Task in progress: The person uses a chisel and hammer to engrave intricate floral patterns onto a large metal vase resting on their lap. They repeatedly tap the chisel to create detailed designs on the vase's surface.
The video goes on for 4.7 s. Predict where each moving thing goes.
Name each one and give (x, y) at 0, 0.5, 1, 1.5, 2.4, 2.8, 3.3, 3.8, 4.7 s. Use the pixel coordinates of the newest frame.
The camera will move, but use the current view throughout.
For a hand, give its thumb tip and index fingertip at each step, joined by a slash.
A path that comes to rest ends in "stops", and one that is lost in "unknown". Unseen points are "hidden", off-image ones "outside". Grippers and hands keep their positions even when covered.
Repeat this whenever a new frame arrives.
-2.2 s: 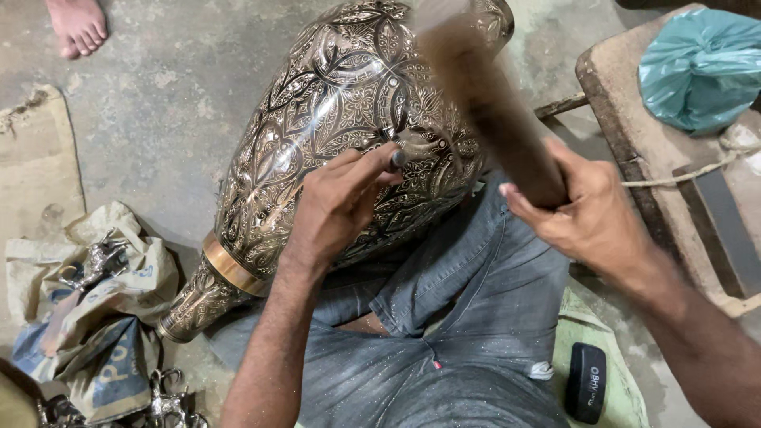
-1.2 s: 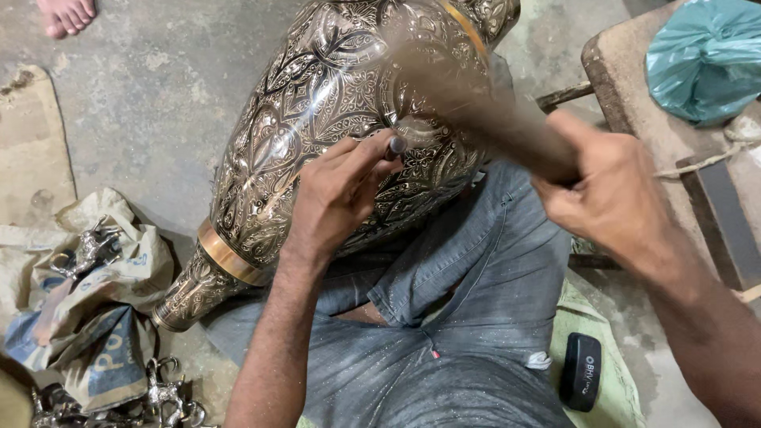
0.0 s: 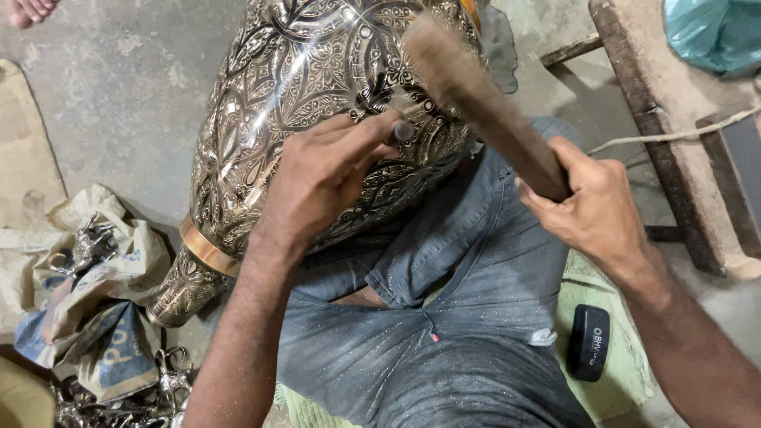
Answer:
wooden mallet stick: (487, 109) (535, 108) (450, 138) (449, 132) (443, 131) (570, 116) (577, 138) (508, 143) (572, 123)
small metal chisel: (401, 132) (399, 137) hidden hidden hidden (409, 137) (410, 139) (158, 82) (187, 346)
left hand: (371, 142)/(397, 121) (381, 149)/(393, 124) (381, 146)/(392, 130) (374, 140)/(397, 119) (385, 145)/(404, 135) (391, 153)/(409, 126) (388, 150)/(410, 127) (189, 89)/(157, 65) (207, 337)/(197, 334)
right hand: (523, 183)/(542, 170) (530, 182)/(548, 175) (530, 189)/(543, 175) (510, 183)/(521, 178) (514, 177)/(525, 169) (523, 166)/(539, 164) (568, 173)/(576, 145) (540, 188)/(550, 174) (518, 186)/(530, 184)

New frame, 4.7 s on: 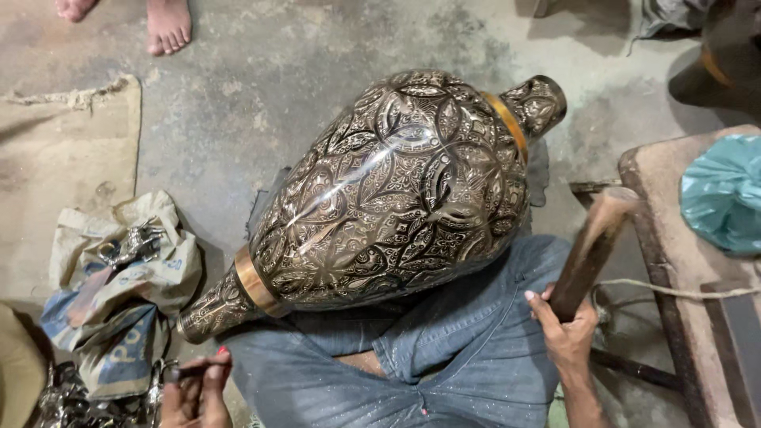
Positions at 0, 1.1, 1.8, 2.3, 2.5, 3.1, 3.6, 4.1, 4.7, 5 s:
wooden mallet stick: (590, 254) (530, 252) (516, 220) (490, 228) (489, 233) (489, 228) (548, 197) (569, 193) (569, 201) (504, 221)
small metal chisel: (196, 366) (471, 223) (453, 231) hidden hidden hidden (463, 217) (463, 215) (469, 218) (463, 216)
left hand: (216, 361)/(208, 356) (455, 229)/(479, 201) (452, 229)/(454, 211) (437, 230)/(446, 222) (439, 229)/(445, 227) (445, 227)/(456, 217) (448, 225)/(465, 204) (443, 223)/(464, 207) (447, 227)/(470, 208) (450, 228)/(462, 213)
right hand: (532, 296)/(544, 297) (547, 327)/(569, 301) (595, 285)/(608, 262) (587, 304)/(604, 279) (595, 301)/(610, 278) (585, 278)/(604, 271) (572, 278)/(589, 272) (552, 275)/(578, 281) (557, 282)/(565, 257) (549, 291)/(556, 265)

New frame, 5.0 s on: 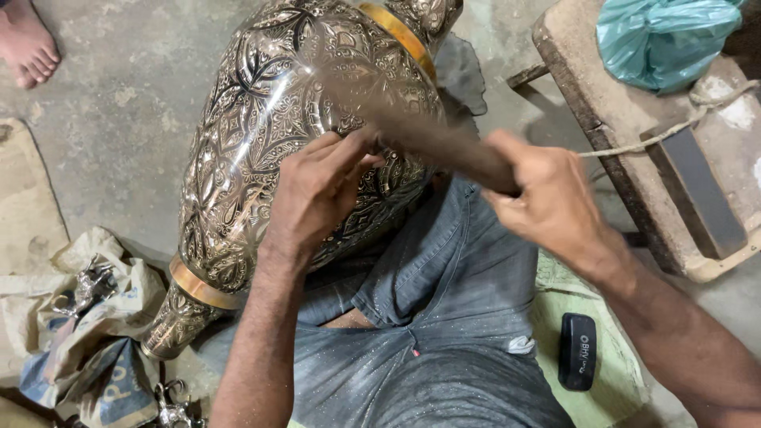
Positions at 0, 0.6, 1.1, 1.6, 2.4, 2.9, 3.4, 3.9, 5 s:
wooden mallet stick: (422, 133) (491, 89) (537, 93) (416, 145) (518, 100) (462, 120) (474, 114) (514, 109) (432, 159)
left hand: (370, 159)/(373, 138) (364, 157)/(380, 133) (359, 153)/(377, 138) (361, 151)/(383, 139) (364, 156)/(389, 133) (354, 157)/(374, 137) (357, 160)/(374, 136) (358, 158)/(377, 136) (366, 159)/(390, 141)
right hand: (487, 189)/(485, 160) (494, 158)/(503, 130) (485, 165)/(491, 165) (493, 185)/(492, 166) (479, 186)/(503, 178) (498, 201)/(526, 187) (494, 188)/(514, 189) (478, 197)/(492, 190) (484, 201)/(490, 184)

